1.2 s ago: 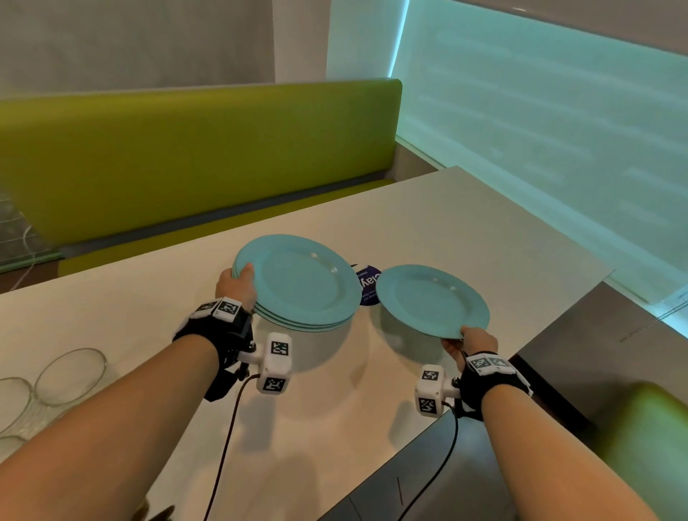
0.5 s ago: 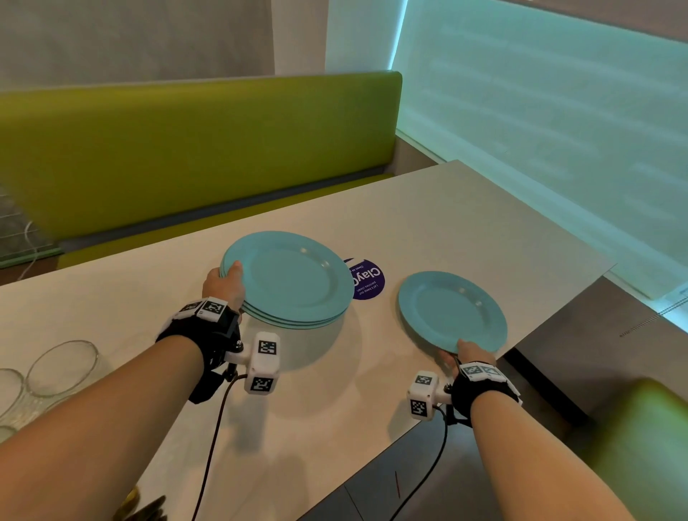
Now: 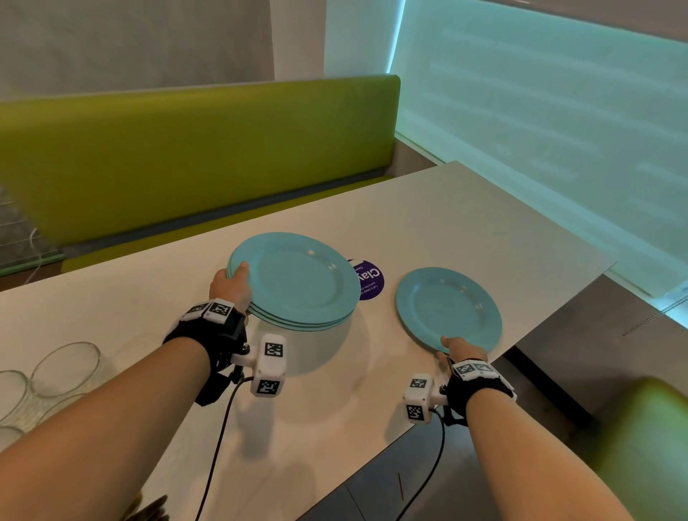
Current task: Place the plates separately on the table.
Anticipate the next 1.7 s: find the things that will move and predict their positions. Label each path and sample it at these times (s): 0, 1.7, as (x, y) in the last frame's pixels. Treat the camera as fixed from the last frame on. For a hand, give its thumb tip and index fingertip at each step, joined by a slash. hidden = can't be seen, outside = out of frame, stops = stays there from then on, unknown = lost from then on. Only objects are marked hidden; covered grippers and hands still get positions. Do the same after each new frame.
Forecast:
light blue plate: (295, 277) (330, 330)
left hand: (243, 260)/(240, 272) (156, 296)/(159, 306)
right hand: (439, 339)/(454, 347) (378, 349)/(395, 334)

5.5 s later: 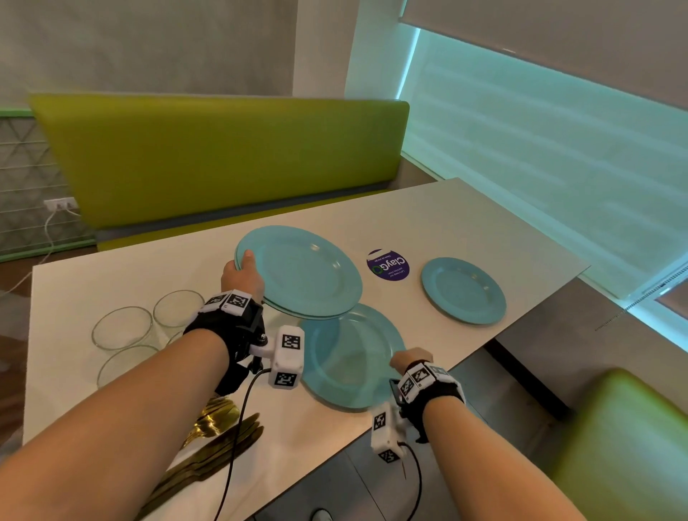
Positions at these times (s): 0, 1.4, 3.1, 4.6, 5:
light blue plate: (299, 270) (345, 231) (362, 234) (392, 223) (390, 220)
left hand: (243, 250)/(243, 263) (241, 263)/(243, 268) (260, 264)/(247, 274) (292, 226)/(277, 221) (292, 227)/(279, 223)
right hand: (390, 358)/(399, 357) (381, 233)/(380, 237) (394, 241)/(394, 247) (398, 239)/(402, 246) (398, 237)/(401, 243)

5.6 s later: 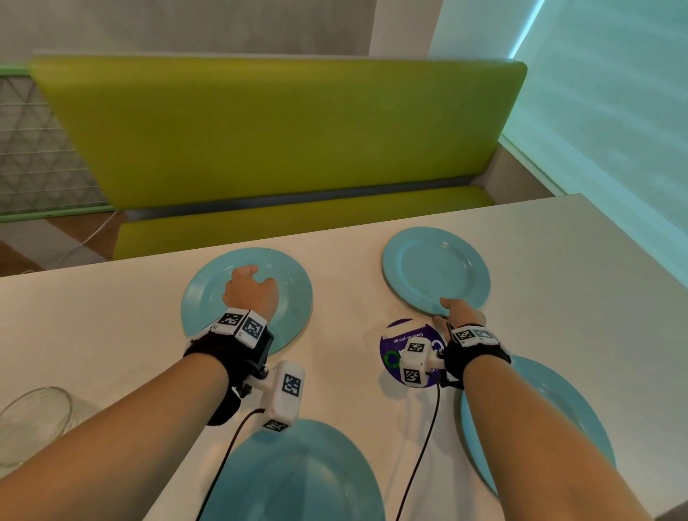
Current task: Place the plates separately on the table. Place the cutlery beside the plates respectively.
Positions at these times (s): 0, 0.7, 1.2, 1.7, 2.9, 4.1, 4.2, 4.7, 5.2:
bunch of gold cutlery: hidden hidden hidden hidden outside outside outside (285, 427) (283, 427)
gold spoon: hidden hidden hidden hidden hidden hidden outside (405, 494) (386, 480)
left hand: (265, 282)/(251, 267) (264, 287)/(251, 273) (245, 322)/(236, 301) outside outside outside outside (298, 432)/(296, 444) (294, 429)/(293, 437)
right hand: (439, 303)/(446, 305) (446, 306)/(451, 311) (439, 347)/(441, 350) outside outside outside outside (401, 493)/(405, 480) (395, 478)/(396, 478)

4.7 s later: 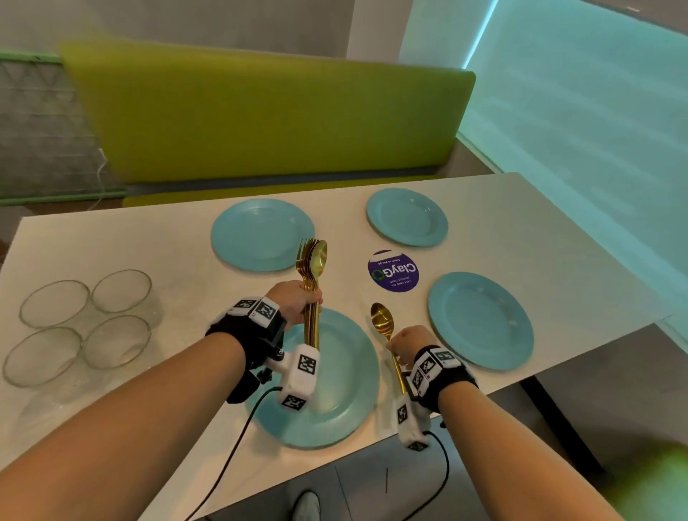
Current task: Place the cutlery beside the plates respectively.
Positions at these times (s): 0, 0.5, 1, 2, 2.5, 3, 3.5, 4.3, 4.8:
bunch of gold cutlery: (311, 288) (308, 291) (303, 292) (310, 294) (313, 295) (318, 297) (384, 290) (407, 247) (412, 247)
gold spoon: (391, 346) (377, 345) (375, 345) (373, 342) (373, 342) (380, 354) stops
left hand: (319, 294)/(320, 296) (316, 294)/(316, 296) (310, 301)/(311, 299) (317, 305)/(317, 300) (320, 307)/(319, 301) (327, 307)/(325, 302) (386, 306)/(389, 301) (416, 257)/(414, 254) (416, 259)/(418, 253)
right hand: (389, 344)/(391, 343) (384, 342)/(384, 348) (382, 345)/(380, 349) (380, 347)/(375, 345) (382, 345)/(375, 343) (364, 310)/(365, 321) (388, 290)/(388, 296) (527, 294)/(531, 303) (523, 301)/(521, 308)

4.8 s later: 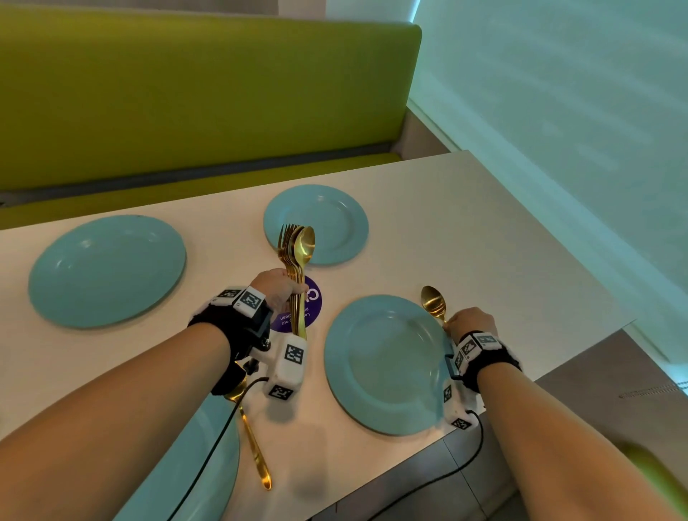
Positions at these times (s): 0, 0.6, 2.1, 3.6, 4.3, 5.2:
bunch of gold cutlery: (297, 276) (298, 283) (197, 294) (228, 231) (220, 241) (59, 313)
gold spoon: (444, 320) (440, 318) (459, 326) stops
gold spoon: hidden hidden (222, 318) (365, 208) (360, 212) (360, 212)
left hand: (305, 290)/(304, 284) (310, 295)/(308, 289) (211, 309)/(214, 317) (235, 231)/(238, 231) (228, 250)/(229, 247) (84, 332)/(78, 341)
right hand: (452, 325)/(451, 331) (451, 326)/(448, 330) (244, 307)/(247, 305) (375, 216)/(374, 217) (354, 215)/(360, 221) (96, 331)/(97, 329)

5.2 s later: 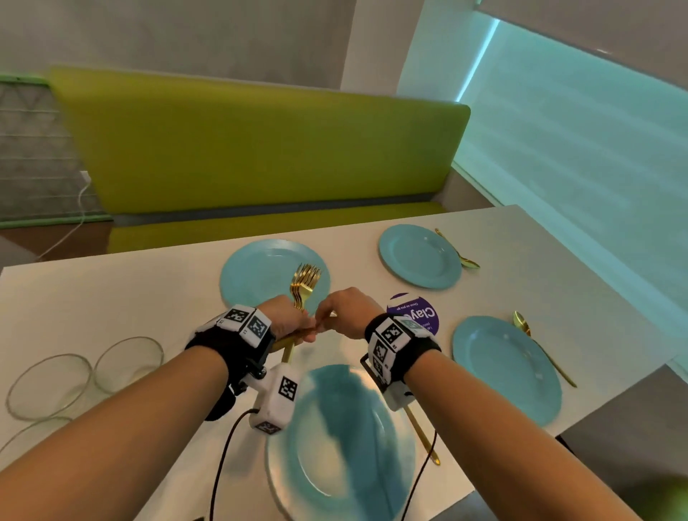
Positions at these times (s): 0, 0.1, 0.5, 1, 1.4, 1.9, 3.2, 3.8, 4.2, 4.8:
bunch of gold cutlery: (297, 306) (289, 292) (259, 258) (259, 257) (261, 259) (261, 259) (270, 255) (274, 255) (276, 256) (283, 257)
gold spoon: (299, 336) (297, 319) (344, 264) (333, 273) stops
left hand: (312, 322)/(310, 328) (302, 300)/(303, 311) (262, 266)/(269, 263) (266, 263)/(269, 258) (268, 265)/(270, 260) (269, 265)/(270, 261) (273, 253)/(276, 258) (277, 255)/(280, 256) (280, 254)/(281, 255) (286, 256)/(288, 257)
right hand: (323, 321)/(315, 321) (327, 306)/(319, 308) (343, 262)/(346, 264) (332, 269)/(338, 270) (338, 267)/(341, 270) (336, 267)/(340, 270) (370, 271)/(373, 269) (369, 263)/(380, 265) (373, 262)/(389, 264) (375, 261)/(393, 262)

